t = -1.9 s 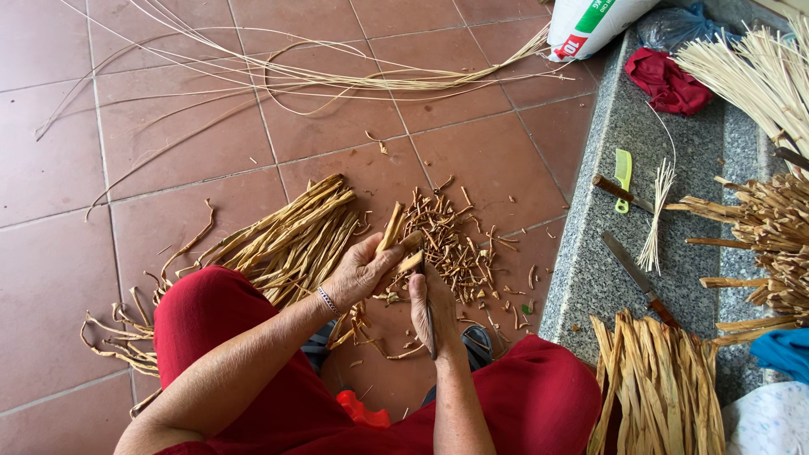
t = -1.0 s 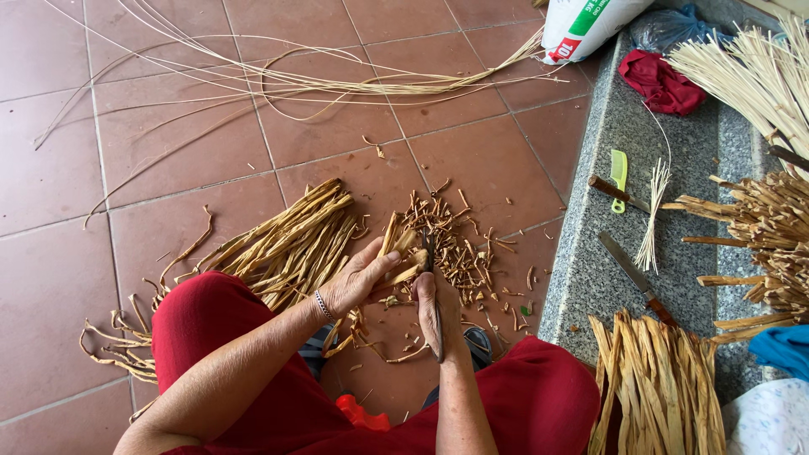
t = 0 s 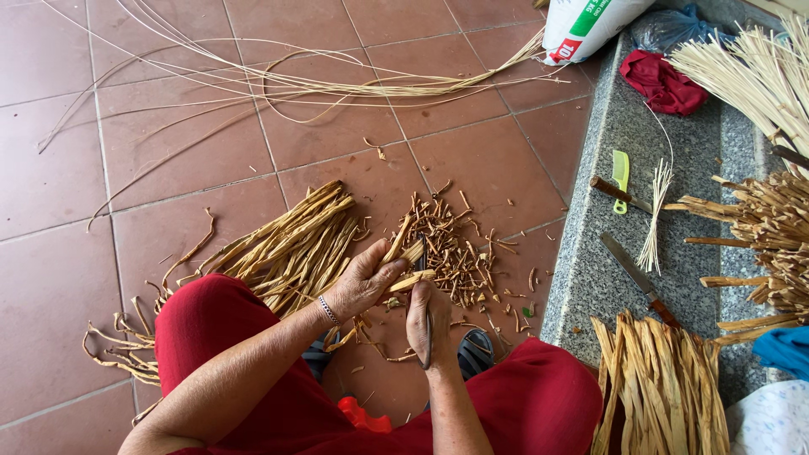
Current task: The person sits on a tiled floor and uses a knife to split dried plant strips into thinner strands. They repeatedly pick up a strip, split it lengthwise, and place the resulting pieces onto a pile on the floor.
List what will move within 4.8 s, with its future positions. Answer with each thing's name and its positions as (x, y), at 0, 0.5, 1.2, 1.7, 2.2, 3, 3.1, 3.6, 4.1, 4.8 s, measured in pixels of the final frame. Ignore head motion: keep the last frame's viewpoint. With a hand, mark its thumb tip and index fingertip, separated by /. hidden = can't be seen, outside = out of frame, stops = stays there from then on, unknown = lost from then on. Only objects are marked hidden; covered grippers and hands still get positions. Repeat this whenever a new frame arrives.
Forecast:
black metal scissors: (425, 297) (422, 290) (426, 291) (441, 284) (432, 295) (451, 287) (438, 291) (445, 291) (445, 288) (448, 307)
left hand: (400, 264)/(404, 265) (401, 269)/(409, 263) (400, 267)/(407, 267) (396, 258)/(408, 282) (400, 267)/(414, 285) (398, 258)/(411, 266) (401, 263)/(407, 264) (410, 282)/(415, 285) (413, 295)/(415, 279) (386, 235)/(397, 243)
right hand: (424, 283)/(410, 291) (430, 283)/(416, 301) (434, 285)/(405, 288) (449, 278)/(420, 272) (432, 287)/(407, 286) (446, 282)/(430, 277) (416, 289)/(416, 279) (424, 280)/(423, 288) (422, 277)/(425, 276) (415, 303)/(417, 303)

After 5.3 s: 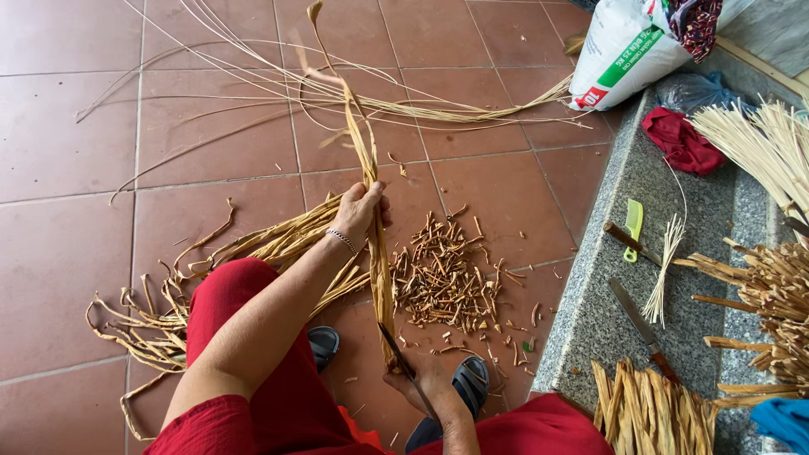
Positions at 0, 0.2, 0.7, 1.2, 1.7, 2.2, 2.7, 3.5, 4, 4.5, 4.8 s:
black metal scissors: (406, 368) (394, 379) (390, 394) (442, 332) (451, 334) (463, 336) (460, 334) (493, 349) (458, 350) (469, 348) (464, 336)
bunch of dried tan plant strips: (377, 240) (373, 248) (368, 235) (393, 233) (431, 280) (437, 279) (440, 288) (414, 282) (405, 283) (413, 280) (421, 300)
left hand: (378, 183)/(383, 189) (372, 172)/(379, 176) (373, 171)/(381, 173) (414, 235)/(418, 230) (437, 301)/(437, 291) (433, 294)/(436, 287) (434, 301)/(431, 305) (425, 302)/(430, 300) (415, 295)/(415, 304) (418, 267)/(438, 278) (445, 317)/(462, 296)
right hand: (382, 379)/(386, 366) (376, 392)/(380, 380) (366, 410)/(369, 393) (431, 333)/(422, 313) (446, 330)/(444, 313) (456, 328)/(458, 309) (461, 330)/(445, 323) (516, 350)/(477, 329) (483, 345)/(443, 321) (463, 334)/(452, 323) (449, 325)/(448, 321)

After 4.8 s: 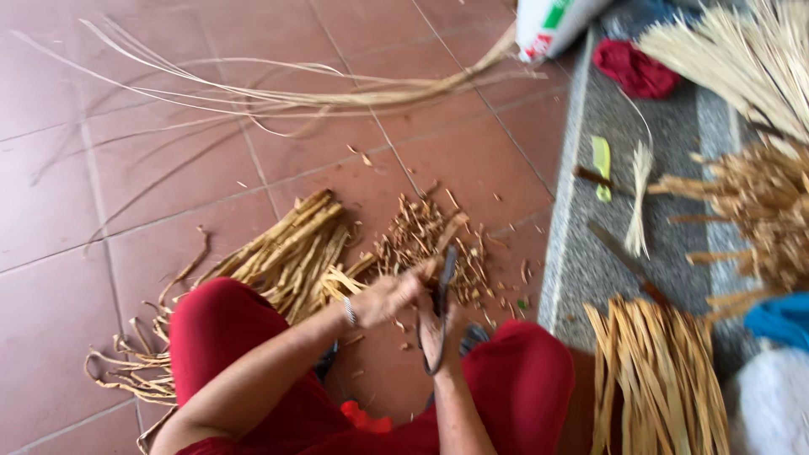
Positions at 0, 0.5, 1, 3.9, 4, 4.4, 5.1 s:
black metal scissors: (441, 297) (438, 260) (484, 188) hidden (616, 312) (486, 251) (484, 222)
bunch of dried tan plant strips: (392, 272) (396, 254) (430, 198) hidden hidden hidden hidden
bunch of dried tan plant strips: hidden hidden hidden (316, 257) (305, 254) (292, 221) (428, 222)
left hand: (413, 281)/(432, 260) (409, 247)/(436, 241) (360, 184)/(368, 171) (324, 265)/(323, 265) (319, 254)/(322, 254) (312, 213)/(303, 220) (431, 240)/(435, 232)
right hand: (423, 290)/(424, 287) (411, 245)/(409, 252) (468, 160)/(470, 163) (659, 314)/(646, 301) (625, 297)/(609, 284) (474, 235)/(470, 234) (468, 195)/(459, 194)

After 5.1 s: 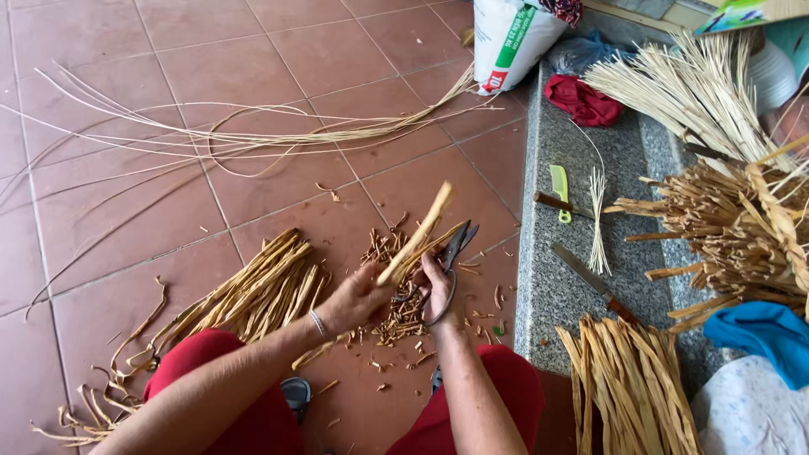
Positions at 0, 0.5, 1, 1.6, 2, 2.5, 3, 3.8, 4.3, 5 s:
black metal scissors: (444, 268) (437, 288) (416, 305) (414, 303) (415, 308) (421, 299) (414, 303) (408, 307) (427, 297) (399, 318)
bunch of dried tan plant strips: (389, 272) (399, 307) (379, 316) (361, 308) (356, 320) (361, 320) (353, 317) (351, 323) stops
left hand: (394, 289)/(398, 281) (403, 339)/(398, 339) (388, 278)/(394, 277) (382, 273)/(388, 268) (386, 285)/(390, 279) (387, 288)/(390, 289) (382, 283)/(385, 279) (384, 290)/(385, 286) (383, 289)/(386, 289) (382, 300)/(391, 294)
right hand: (426, 243)/(418, 241) (407, 286)/(415, 279) (385, 303)/(401, 293) (395, 294)/(396, 286) (408, 291)/(399, 304) (422, 287)/(402, 298) (413, 290)/(397, 292) (406, 299)/(396, 296) (424, 295)/(408, 295) (383, 308)/(390, 305)

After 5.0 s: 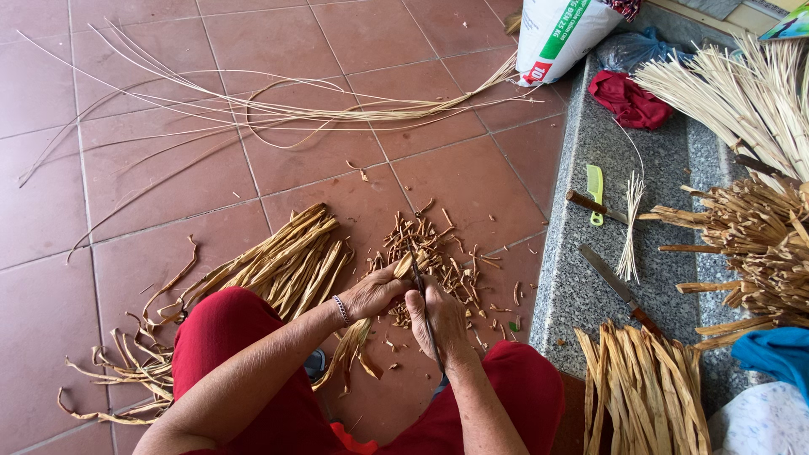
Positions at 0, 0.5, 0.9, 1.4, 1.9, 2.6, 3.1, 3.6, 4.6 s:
black metal scissors: (423, 301) (423, 297) (426, 293) (438, 288) (483, 284) (388, 370) (382, 389) (378, 371) (449, 295)
bunch of dried tan plant strips: (373, 303) (377, 303) (375, 305) (395, 298) (405, 272) (331, 241) (317, 232) (315, 240) (372, 279)
left hand: (407, 282)/(416, 277) (409, 281)/(416, 284) (405, 288)/(411, 282) (408, 311)/(417, 247) (393, 279)/(419, 307) (321, 196)/(329, 197) (288, 167)/(303, 168) (320, 185)/(332, 186) (389, 273)/(394, 275)
right hand: (410, 289)/(415, 288) (415, 287)/(416, 294) (425, 281)/(417, 291) (407, 285)/(413, 274) (463, 268)/(457, 271) (377, 390)/(383, 376) (382, 400)/(393, 392) (369, 399)/(377, 378) (443, 292)/(435, 281)

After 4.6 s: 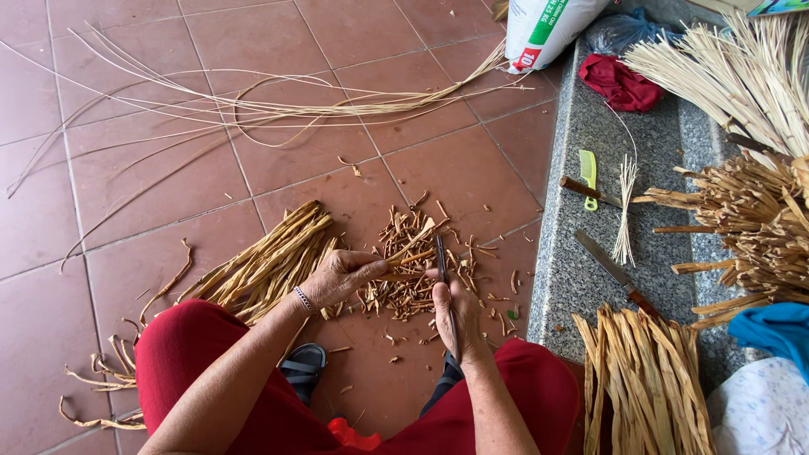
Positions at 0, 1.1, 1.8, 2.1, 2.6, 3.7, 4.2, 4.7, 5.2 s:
black metal scissors: (445, 284) (431, 300) (452, 296) (464, 295) (433, 293) outside outside outside (475, 279)
bunch of dried tan plant strips: (367, 272) (330, 249) (362, 252) (389, 264) (416, 278) outside hidden hidden hidden
left hand: (383, 265)/(389, 267) (347, 237)/(357, 236) (360, 246)/(362, 267) (386, 272)/(400, 260) (399, 307)/(416, 262) (400, 281)/(408, 254) (393, 243)/(397, 221) (307, 202)/(304, 191) (316, 293)/(303, 283)
right hand: (438, 281)/(430, 271) (448, 288)/(408, 287) (444, 283)/(430, 282) (465, 281)/(447, 265) (413, 286)/(415, 283) outside outside unknown

